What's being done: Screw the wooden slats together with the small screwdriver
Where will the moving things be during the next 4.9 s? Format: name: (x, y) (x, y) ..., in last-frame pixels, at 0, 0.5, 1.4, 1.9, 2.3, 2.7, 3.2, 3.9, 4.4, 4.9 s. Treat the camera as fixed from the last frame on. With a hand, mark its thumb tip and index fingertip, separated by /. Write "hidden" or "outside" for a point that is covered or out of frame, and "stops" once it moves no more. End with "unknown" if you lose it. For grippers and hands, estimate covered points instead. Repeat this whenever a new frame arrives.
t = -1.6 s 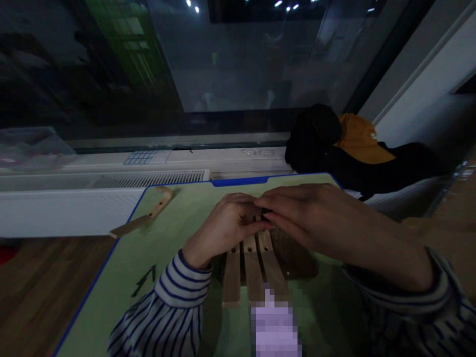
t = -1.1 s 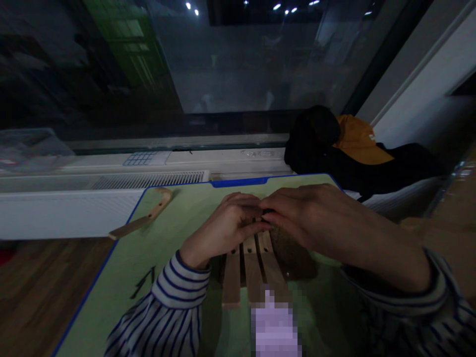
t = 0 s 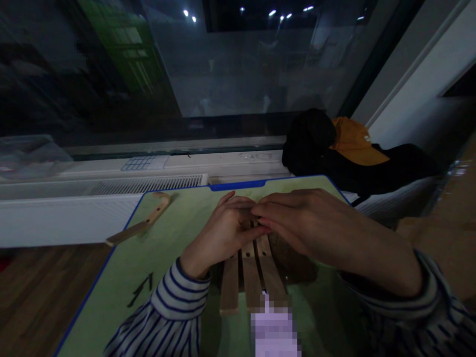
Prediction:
right hand: (270, 225)/(253, 217) (268, 224)/(261, 219) (269, 224)/(252, 209) (273, 225)/(259, 221) (270, 224)/(260, 217) (269, 222)/(262, 216) (266, 221)/(256, 209) (271, 224)/(259, 217) (275, 222)/(269, 220) (272, 217)/(265, 212)

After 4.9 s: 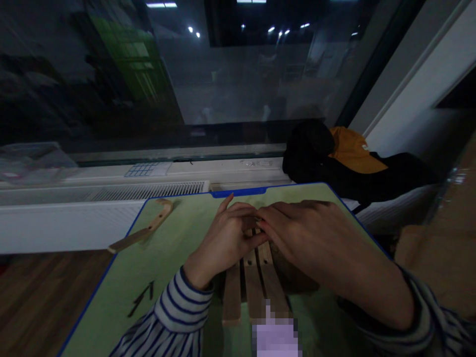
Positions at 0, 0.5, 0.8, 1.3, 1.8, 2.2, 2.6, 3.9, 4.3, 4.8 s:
right hand: (273, 225)/(266, 220) (274, 228)/(260, 220) (272, 230)/(261, 225) (271, 231)/(258, 222) (271, 232)/(256, 221) (272, 229)/(257, 222) (278, 226)/(269, 226) (277, 227)/(266, 224) stops

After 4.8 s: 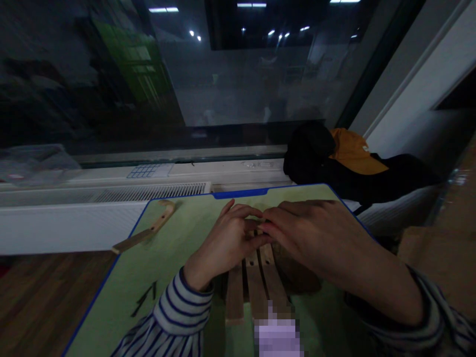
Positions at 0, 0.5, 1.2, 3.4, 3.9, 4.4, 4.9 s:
left hand: (269, 237)/(267, 240) (269, 237)/(267, 235) (267, 239)/(268, 230) unknown
right hand: (272, 226)/(270, 222) (274, 227)/(267, 222) (272, 230)/(260, 223) unknown

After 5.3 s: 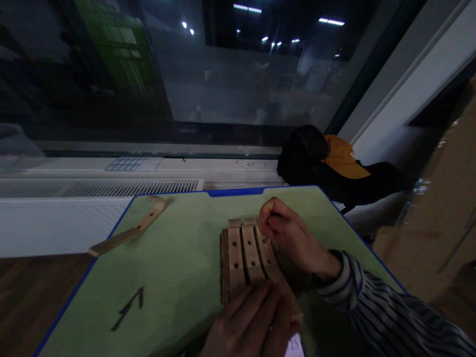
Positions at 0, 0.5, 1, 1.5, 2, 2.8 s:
left hand: (291, 328)/(290, 308) (294, 326)/(291, 305) (291, 327)/(287, 310) (287, 335)/(288, 316) (291, 325)/(289, 307) (278, 327)/(285, 320)
right hand: (268, 219)/(266, 224) (271, 217)/(264, 228) (271, 232)/(252, 220) (288, 229)/(262, 211) (281, 229)/(261, 217) (282, 235)/(262, 224)

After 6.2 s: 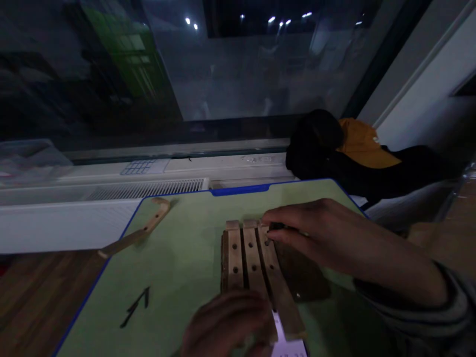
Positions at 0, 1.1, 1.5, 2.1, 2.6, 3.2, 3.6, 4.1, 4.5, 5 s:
left hand: (251, 312)/(263, 304) (275, 235)/(279, 236) (272, 235)/(281, 240) (267, 233)/(263, 244) (268, 238)/(269, 246) (271, 239)/(281, 243) (268, 236)/(266, 247) (274, 239)/(276, 248) (272, 239)/(277, 241) (273, 238)/(275, 243)
right hand: (273, 234)/(257, 226) (276, 230)/(262, 218) (270, 230)/(272, 224) (266, 231)/(258, 217) (271, 237)/(258, 234) (275, 233)/(276, 235) (274, 231)/(268, 224) (277, 237)/(270, 236) (280, 231)/(281, 235) (272, 229)/(262, 227)

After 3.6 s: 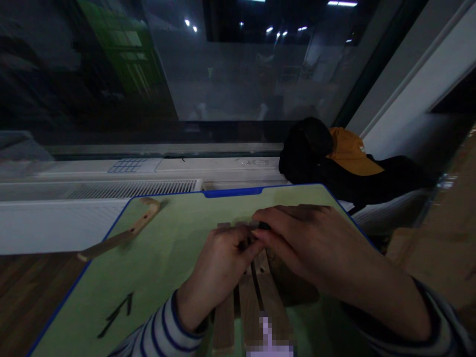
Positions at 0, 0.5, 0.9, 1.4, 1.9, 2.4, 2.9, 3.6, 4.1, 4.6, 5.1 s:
left hand: (259, 239)/(257, 250) (265, 241)/(267, 251) (263, 241)/(268, 243) (264, 241)/(266, 245) (263, 240)/(266, 246) (264, 242)/(266, 244) (264, 241)/(275, 243) (264, 242)/(270, 247) (258, 242)/(257, 253) (259, 243)/(257, 247) (258, 242)/(262, 250)
right hand: (265, 234)/(259, 226) (268, 240)/(261, 238) (271, 233)/(272, 238) (263, 231)/(254, 229) (268, 229)/(272, 230) (270, 234)/(253, 227) (271, 231)/(270, 228) (265, 230)/(266, 233) (258, 234)/(256, 232) (264, 236)/(251, 230) (267, 235)/(265, 234)

